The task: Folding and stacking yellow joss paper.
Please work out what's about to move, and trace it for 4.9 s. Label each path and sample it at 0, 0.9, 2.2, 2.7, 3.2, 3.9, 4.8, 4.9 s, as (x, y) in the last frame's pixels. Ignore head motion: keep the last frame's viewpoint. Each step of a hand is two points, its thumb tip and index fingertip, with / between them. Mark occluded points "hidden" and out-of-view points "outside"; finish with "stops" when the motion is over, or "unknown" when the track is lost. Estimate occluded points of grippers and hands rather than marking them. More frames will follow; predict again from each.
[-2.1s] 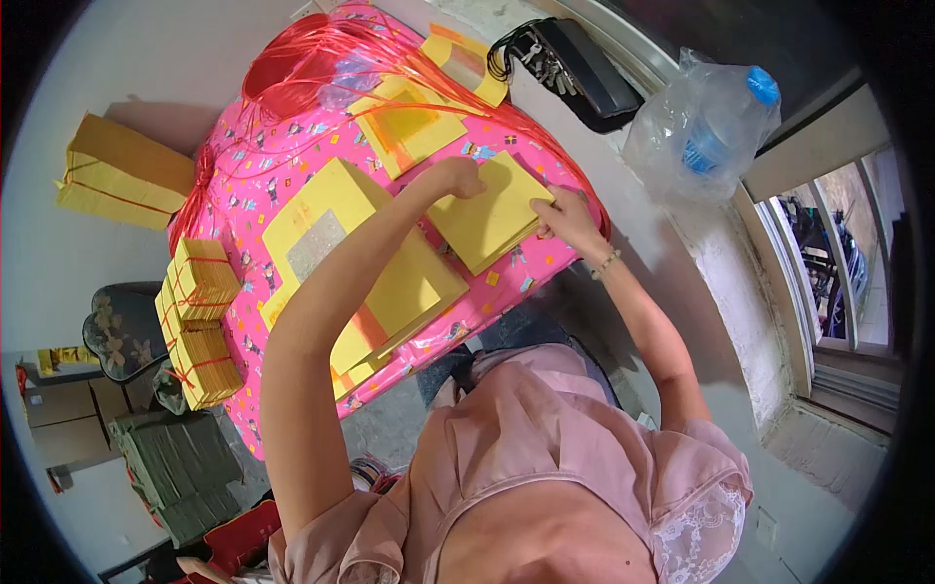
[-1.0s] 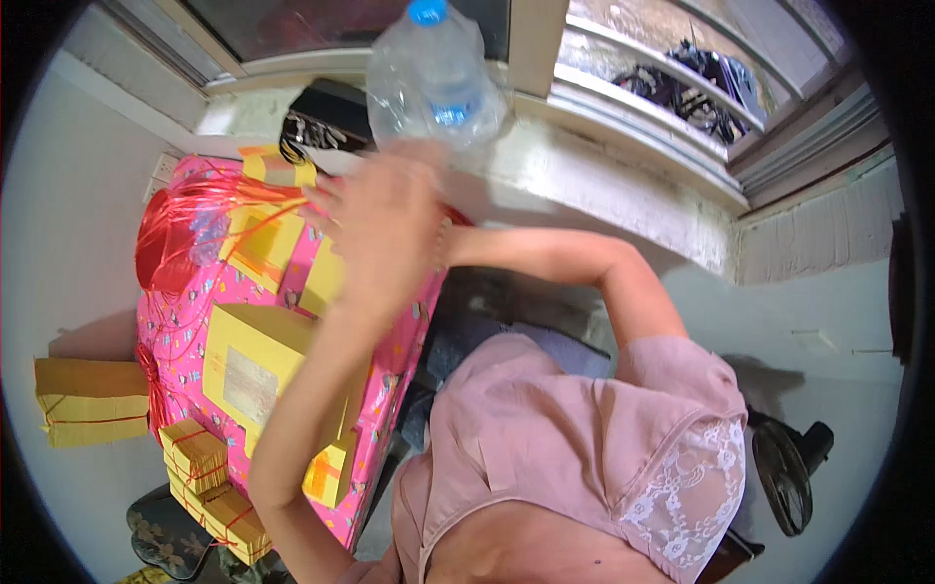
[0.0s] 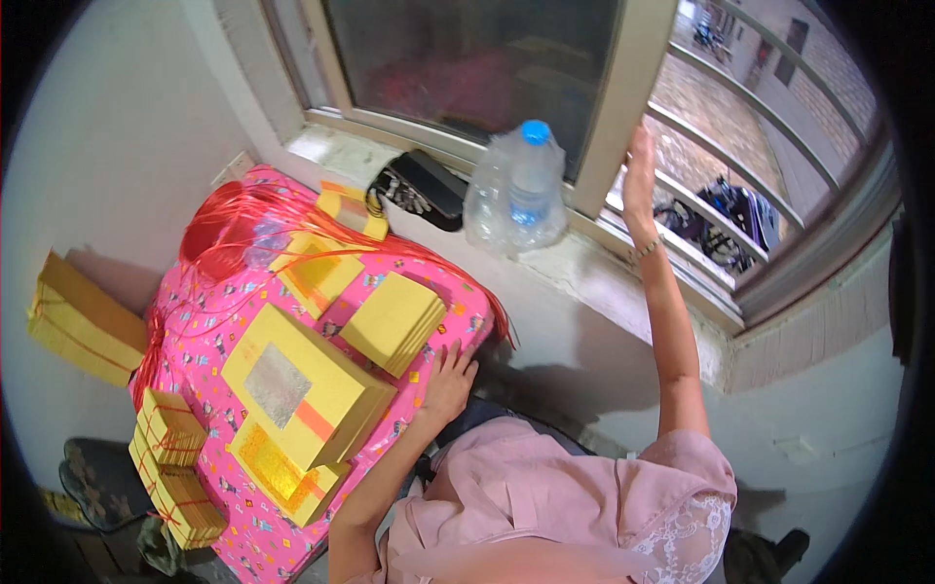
sliding window sash: (475, 73) (480, 47) (496, 91) (456, 88) stops
left hand: (463, 387)/(474, 362) (457, 389)/(470, 368) (456, 390)/(467, 370) (478, 383)/(486, 363) (358, 459)/(345, 443) (330, 450)/(319, 443) (322, 447)/(313, 443) (315, 446)/(308, 441)
right hand: (639, 129)/(630, 115) (648, 111)/(616, 107) (645, 116)/(632, 113) (513, 241)/(506, 236) (361, 413)/(336, 394) (349, 407)/(345, 402) stops

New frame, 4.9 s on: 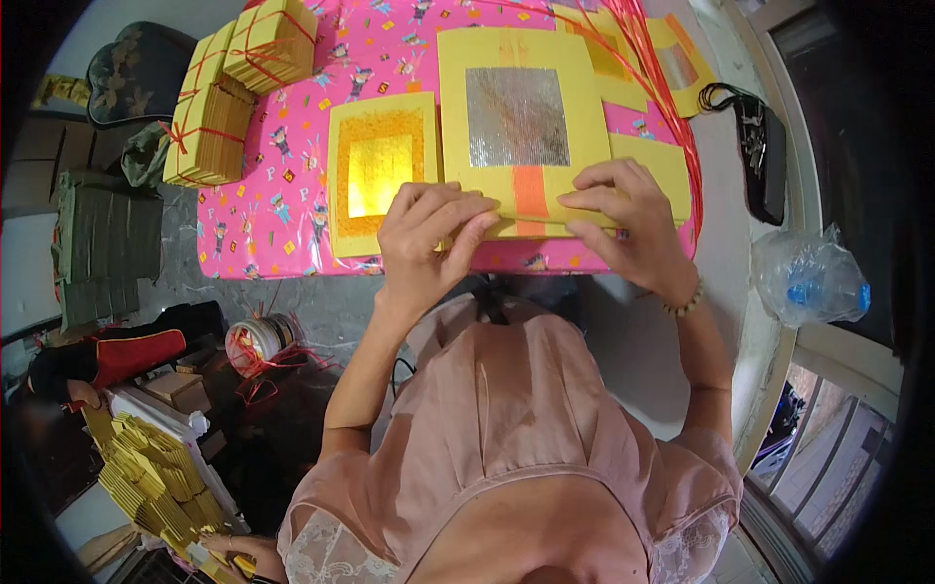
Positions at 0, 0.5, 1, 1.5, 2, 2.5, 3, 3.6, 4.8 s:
yellow joss paper sheets with silver foil: (522, 128) (525, 91) (526, 76) (528, 81) (526, 78) (525, 77) (519, 70) (518, 74) (520, 65)
left hand: (485, 213)/(486, 201) (508, 164)/(508, 109) (565, 166)/(559, 81) unknown
right hand: (572, 224)/(577, 209) (588, 96)/(599, 87) (551, 34)/(561, 34) (517, 40)/(519, 35) (516, 48)/(519, 38) (528, 51)/(523, 23) (555, 152)/(558, 81) (558, 168)/(545, 99) (559, 116)/(553, 79)

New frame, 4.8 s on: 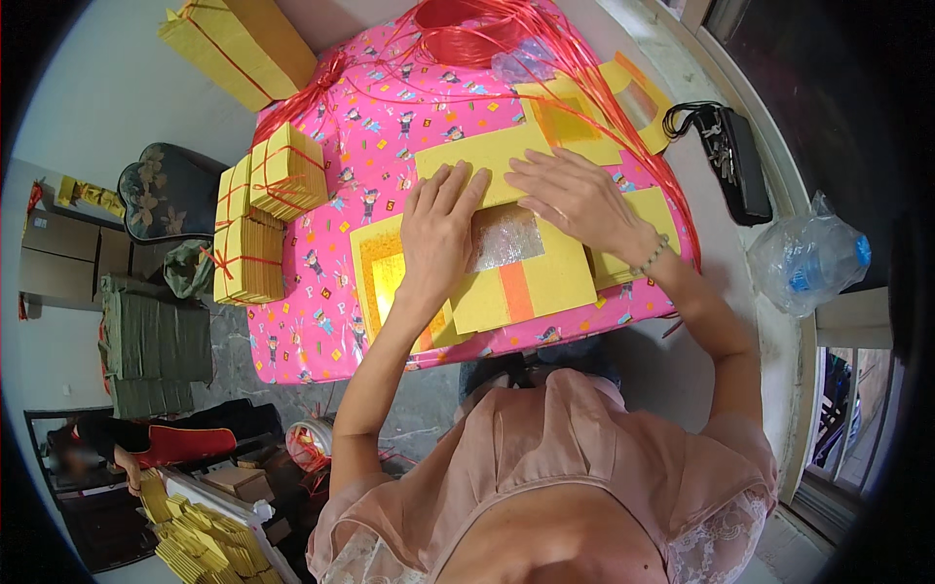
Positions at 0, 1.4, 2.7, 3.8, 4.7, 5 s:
yellow joss paper sheets with silver foil: (488, 168) (634, 225) (627, 234) (635, 226) stops
left hand: (462, 210)/(482, 169) (620, 336)/(632, 287) (616, 312)/(629, 269) (636, 317)/(637, 287) (626, 312)/(629, 268) (637, 308)/(642, 268)
right hand: (528, 205)/(514, 175) (679, 224)/(671, 200) (662, 238)/(666, 214) (640, 248)/(640, 212) (640, 235)/(644, 195) (646, 250)/(641, 216)

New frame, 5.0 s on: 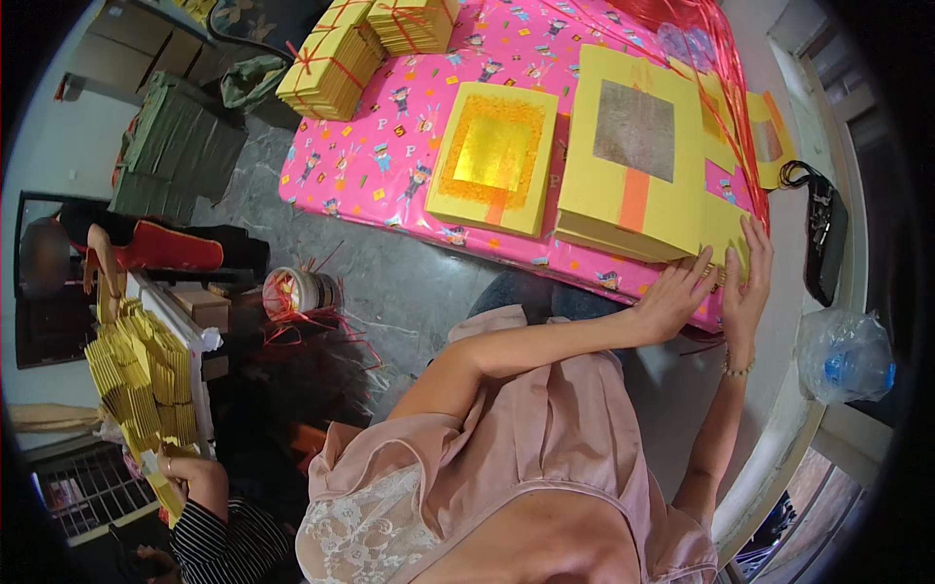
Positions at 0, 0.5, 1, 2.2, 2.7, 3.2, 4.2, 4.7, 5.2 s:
yellow joss paper sheets with silver foil: (637, 146) (637, 146) (630, 143) (632, 138) (633, 127) (640, 90) (631, 104) stops
left hand: (686, 303)/(711, 268) (607, 281)/(624, 263) (581, 223)/(590, 200) (589, 207)/(590, 196) (590, 179)/(594, 160) (651, 174)/(675, 109) unknown
right hand: (732, 248)/(741, 216) (671, 253)/(684, 213) (661, 234)/(666, 222) (664, 225)/(668, 221) (675, 212)/(680, 190) (676, 66)/(676, 70) (634, 65)/(633, 66) (642, 76)/(641, 52) (649, 129)/(651, 85)

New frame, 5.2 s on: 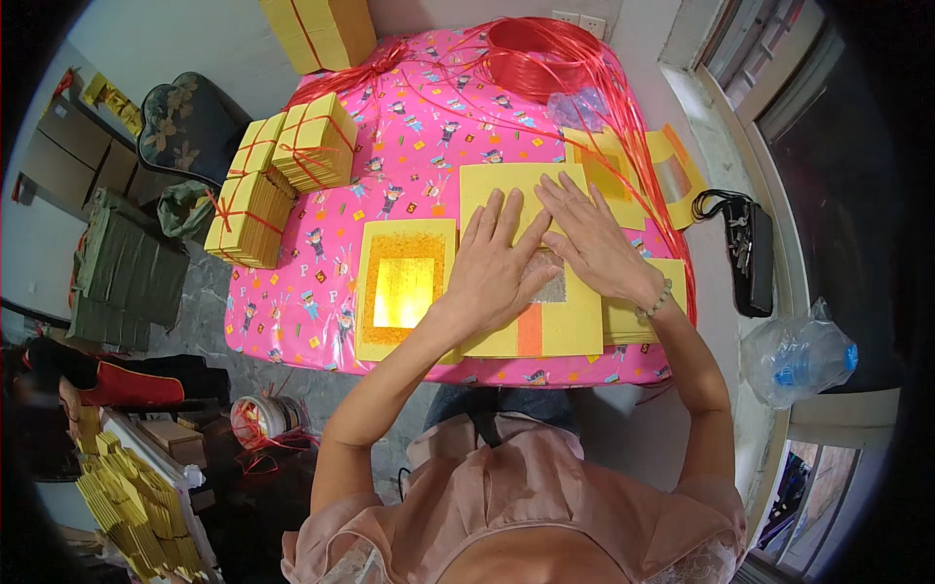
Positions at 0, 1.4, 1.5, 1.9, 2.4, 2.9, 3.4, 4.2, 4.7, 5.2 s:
yellow joss paper sheets with silver foil: (526, 206) (546, 181) (557, 195) (607, 222) (619, 248) (641, 256) (654, 259) (664, 251) (665, 245) (604, 204)
left hand: (552, 269)/(547, 211) (521, 224)/(533, 178) (542, 239)/(552, 191) (545, 235)/(534, 168) (581, 266)/(583, 219) (617, 257)/(609, 232) (648, 245)/(647, 227) (662, 232)/(654, 223) (656, 227)/(652, 213) (583, 208)/(581, 173)
right hand: (547, 239)/(544, 188) (567, 234)/(577, 216) (570, 221)/(569, 204) (626, 244)/(625, 212) (643, 266)/(637, 225) (684, 253)/(663, 234) (712, 239)/(686, 232) (668, 286)/(642, 300) (652, 307)/(634, 316) (641, 268)/(637, 255)

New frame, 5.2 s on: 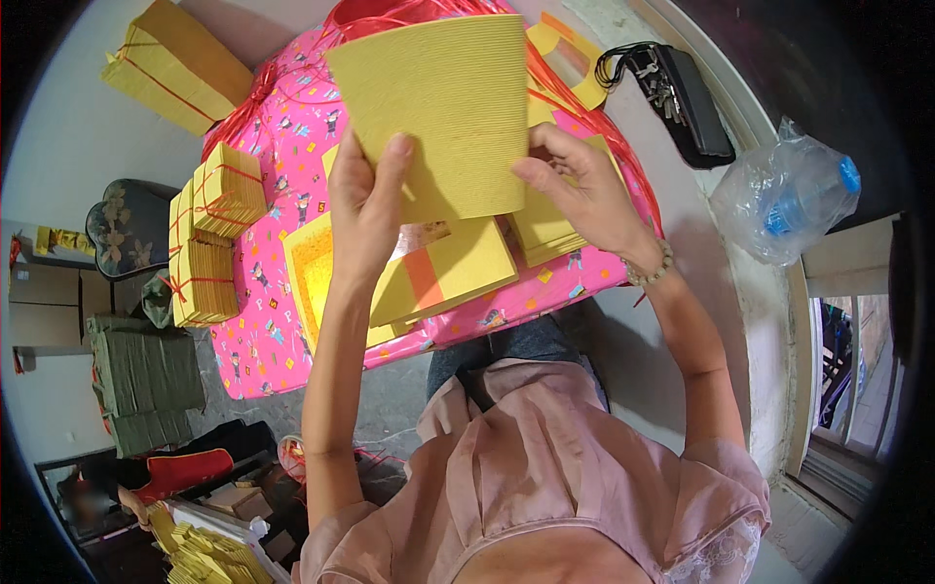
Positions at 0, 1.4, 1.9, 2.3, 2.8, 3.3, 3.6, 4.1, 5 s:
yellow joss paper sheets with silver foil: (438, 120) (410, 181) (539, 126) (560, 191) (564, 198) stops
left hand: (406, 136)/(400, 103) (389, 209)/(382, 178) (500, 114)/(490, 101) (560, 173)/(542, 163) (559, 182)/(544, 167) (559, 188)/(534, 171) (562, 193)/(533, 179) (557, 197)/(530, 181) (596, 221)/(564, 181)
right hand: (518, 165)/(517, 153) (466, 136)/(471, 112) (610, 99)/(606, 82) (606, 185)/(611, 173) (611, 195)/(616, 185) (591, 221)/(603, 190) (550, 257)/(549, 224) (542, 255)/(548, 220) (600, 230)/(617, 209)

